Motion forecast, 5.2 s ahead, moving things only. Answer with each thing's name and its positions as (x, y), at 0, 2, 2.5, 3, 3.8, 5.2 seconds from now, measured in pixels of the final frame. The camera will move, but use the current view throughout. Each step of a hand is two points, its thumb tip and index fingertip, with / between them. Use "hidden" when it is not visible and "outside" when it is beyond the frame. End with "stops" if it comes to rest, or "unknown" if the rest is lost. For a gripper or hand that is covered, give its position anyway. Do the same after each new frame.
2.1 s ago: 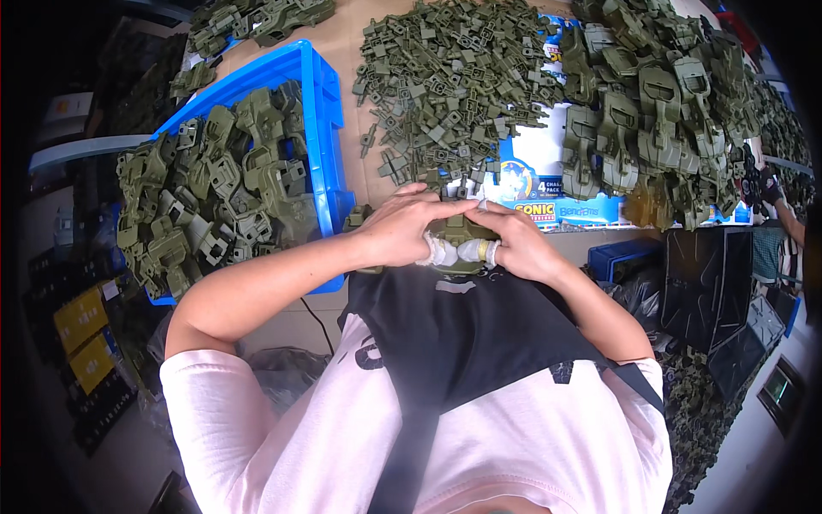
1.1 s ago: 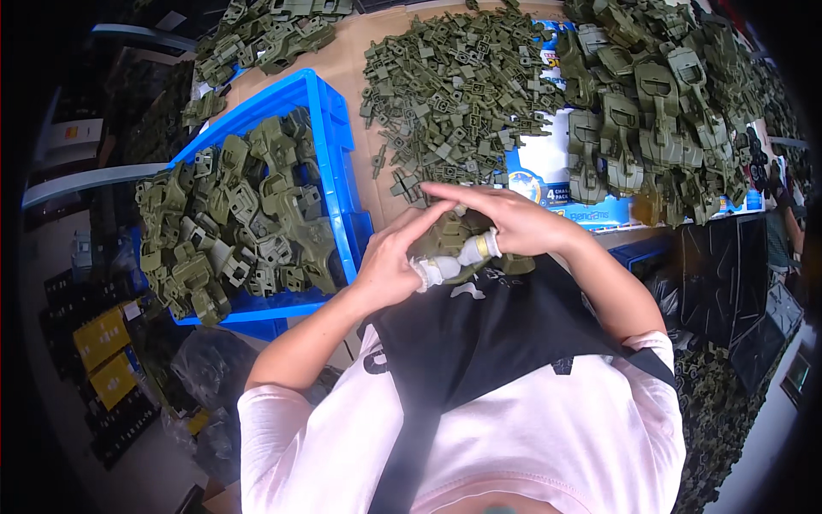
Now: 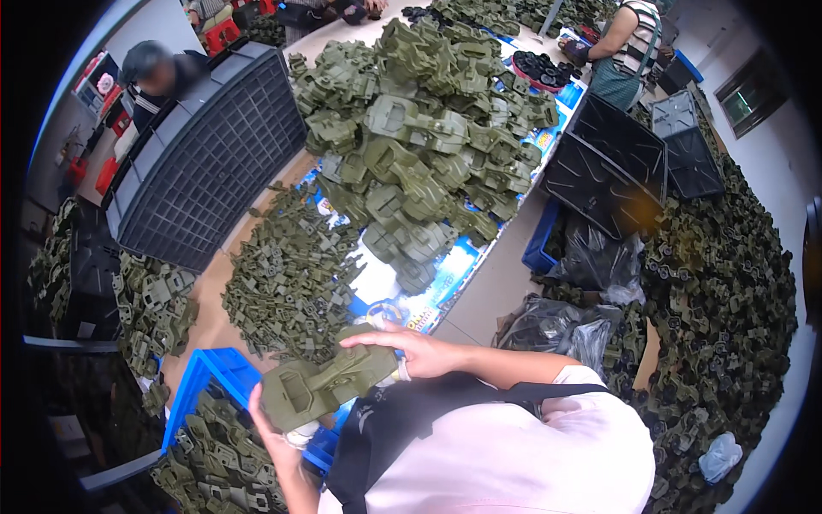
olive green hollow plastic shell half: hidden (250, 443) (285, 393) (289, 404) (325, 408) (341, 400)
olive green plastic chassis half: hidden (335, 420) (303, 374) stops
left hand: (317, 420)/(256, 379) (273, 475)/(273, 464) (319, 402)/(259, 393) (269, 404)/(285, 384) (342, 407)/(320, 372) (320, 372)/(325, 364)
right hand: (387, 379)/(343, 344) (321, 434)/(266, 412) (326, 393)/(291, 356) (321, 314)/(320, 301) (352, 361)/(323, 366) (381, 393)/(362, 403)

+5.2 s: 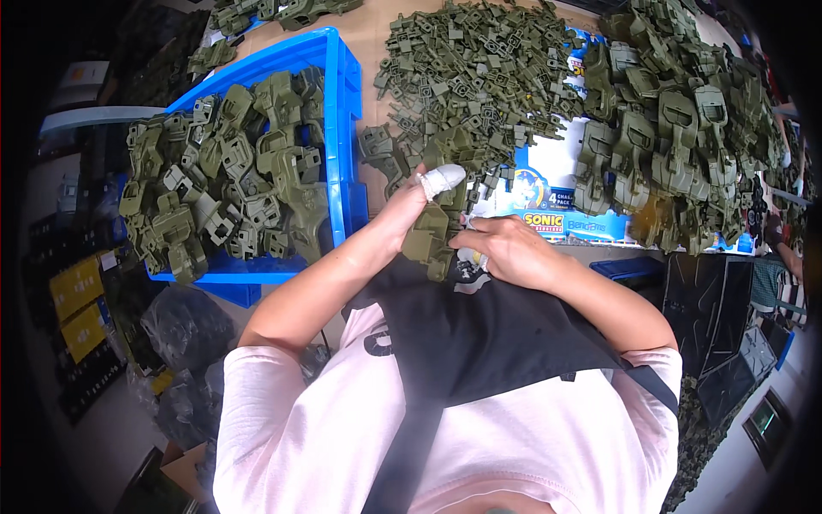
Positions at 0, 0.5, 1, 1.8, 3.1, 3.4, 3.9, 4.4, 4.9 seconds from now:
olive green hollow plastic shell half: (437, 216) (427, 215) (314, 156) (411, 137) (443, 236) (468, 211) (467, 218) (475, 215) (485, 220)
olive green plastic chassis half: (389, 155) (389, 155) (385, 157) (425, 130) (448, 225) (475, 194) (471, 207) (476, 203) (496, 213)
left hand: (456, 174)/(457, 169) (428, 175)/(442, 173) (274, 139)/(318, 126) (424, 136)/(397, 99) (444, 246)/(494, 203) (429, 235)/(450, 133) (448, 250)/(454, 179) (451, 227)/(457, 151) (467, 211)/(472, 167)
right hand: (488, 253)/(460, 242) (474, 258)/(443, 247) (401, 194)/(389, 160) (487, 194)/(499, 141) (490, 244)/(479, 208) (518, 239)/(517, 198) (450, 239)/(435, 181) (481, 201)/(460, 138) (516, 228)/(508, 159)

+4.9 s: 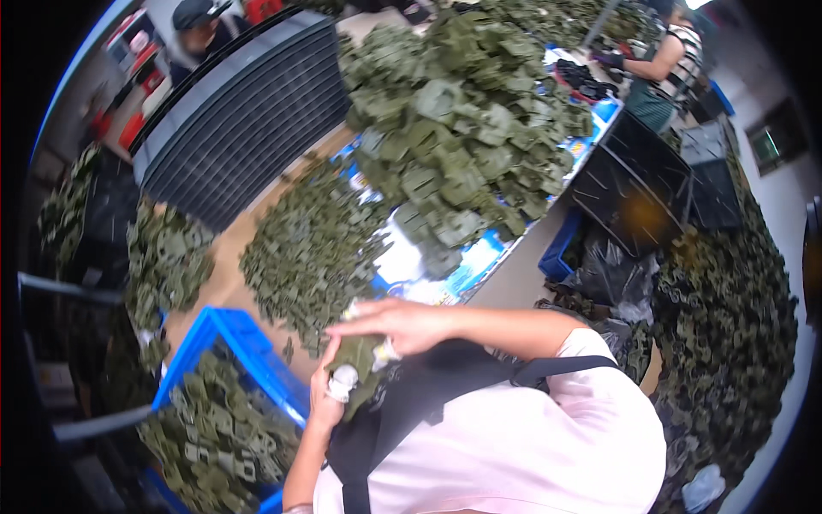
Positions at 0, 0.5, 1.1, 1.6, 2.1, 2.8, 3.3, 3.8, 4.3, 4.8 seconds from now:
olive green hollow plastic shell half: (360, 364) (374, 355) (474, 63) hidden hidden hidden hidden hidden hidden hidden
olive green plastic chassis half: (357, 357) (372, 346) (474, 63) hidden hidden hidden hidden hidden hidden hidden
olive green hollow plastic shell half: hidden hidden hidden hidden hidden (301, 372) (303, 378) (332, 375) (343, 380) (302, 351)
olive green plastic chassis half: hidden hidden hidden hidden hidden (334, 327) (302, 280) stops
small olive green plastic connector: hidden hidden hidden hidden hidden hidden (396, 307) (354, 344) (354, 343) hidden
left hand: (349, 367)/(336, 335) (364, 392)/(306, 330) (309, 335)/(263, 300) outside (222, 492)/(192, 463) (324, 395)/(276, 364) (279, 372)/(293, 351) (337, 364)/(328, 330) (351, 373)/(345, 343) (267, 340)/(290, 326)
right hand: (378, 352)/(328, 329) (416, 357)/(394, 312) (484, 90)/(488, 52) (482, 83)/(468, 55) (334, 343)/(289, 314) (366, 346)/(335, 302) (398, 304)/(403, 293) (379, 338)/(357, 331) (381, 337)/(357, 336) (361, 284)/(360, 275)

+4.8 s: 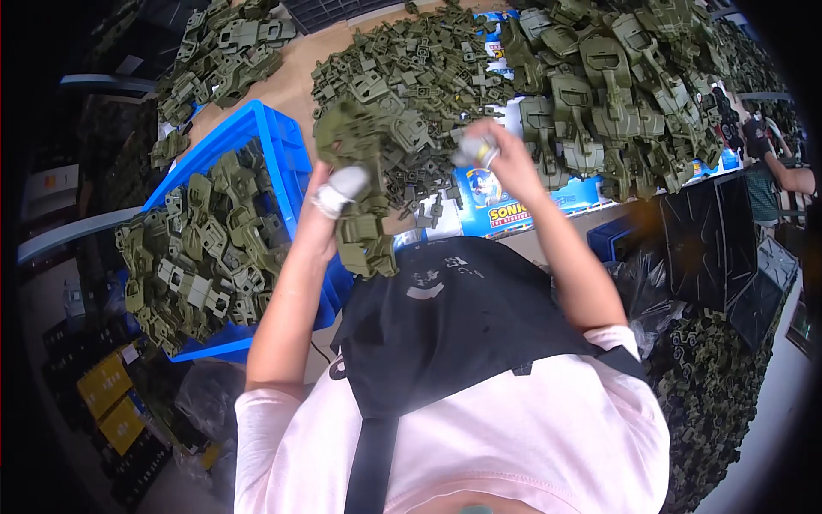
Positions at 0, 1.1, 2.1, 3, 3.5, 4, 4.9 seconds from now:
olive green hollow plastic shell half: (356, 190) (405, 237) (380, 177) (420, 257) (428, 245) (412, 245) (484, 265)
olive green plastic chassis half: (392, 109) (392, 109) (384, 177) (419, 247) (425, 229) (410, 234) (489, 259)
left hand: (320, 160)/(353, 155) (408, 200)/(420, 200) (391, 176)/(362, 152) (420, 266)/(445, 212) (387, 268)/(382, 206) (400, 271)/(386, 210) (464, 265)/(480, 200)
right hand: (463, 147)/(462, 137) (448, 271)/(425, 268) (424, 240)/(417, 172) (460, 257)/(445, 223) (488, 243)/(481, 199) (414, 258)/(377, 197) (484, 294)/(536, 223)

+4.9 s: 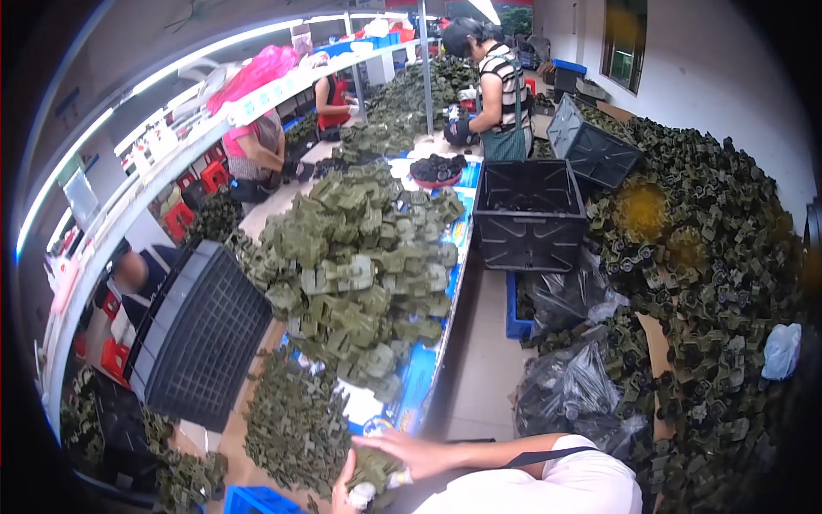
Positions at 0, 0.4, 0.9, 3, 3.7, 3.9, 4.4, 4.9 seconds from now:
olive green hollow plastic shell half: (375, 473) (419, 501) (412, 470) hidden hidden hidden hidden hidden
olive green plastic chassis half: (375, 468) (418, 498) (411, 467) hidden hidden hidden hidden hidden
olive green hollow plastic shell half: hidden hidden hidden outside outside (314, 506) (330, 482) (344, 492)
olive green plastic chassis half: hidden hidden hidden outside (296, 465) (304, 487) stops
left hand: (373, 481)/(348, 450) outside/(405, 477) (408, 504)/(359, 461) outside outside/(306, 510) outside/(313, 498) (313, 476)/(311, 464) (345, 482)/(330, 464)
right hand: (387, 483)/(355, 438) (433, 508)/(401, 474) (452, 471)/(429, 442) outside/(273, 496) (326, 460)/(311, 444) (346, 404)/(332, 403) (328, 444)/(315, 439) (356, 446)/(337, 455)

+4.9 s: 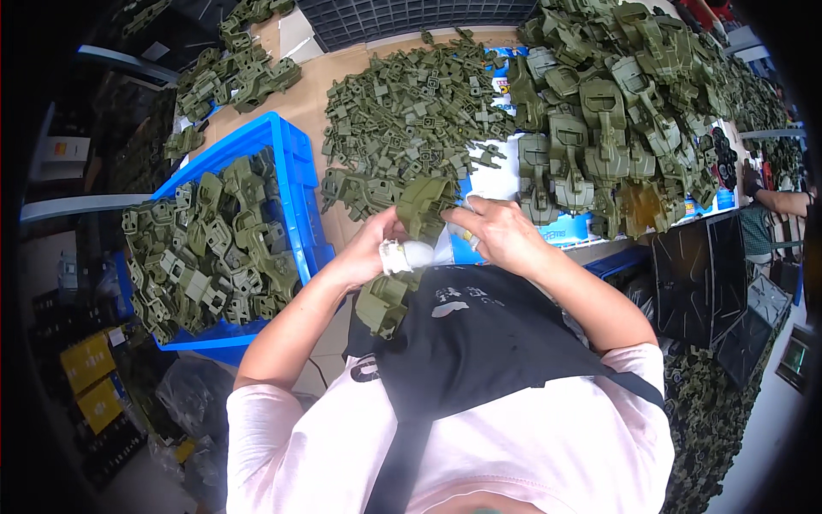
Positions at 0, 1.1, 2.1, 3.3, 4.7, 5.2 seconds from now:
olive green hollow plastic shell half: (403, 254) (407, 246) (426, 258) (323, 242) (415, 273) (413, 258)
olive green plastic chassis half: (362, 191) (362, 191) (362, 191) (359, 198) (414, 261) (409, 243)
left hand: (421, 251)/(427, 211) (393, 207)/(420, 217) (427, 216)/(449, 222) (288, 213)/(325, 209) (420, 292)/(430, 224) (380, 303)/(352, 211)
right hand: (476, 232)/(449, 215) (472, 286)/(472, 270) (468, 292)/(446, 279) (399, 220)/(366, 192) (464, 281)/(437, 234) (475, 273)/(462, 214)

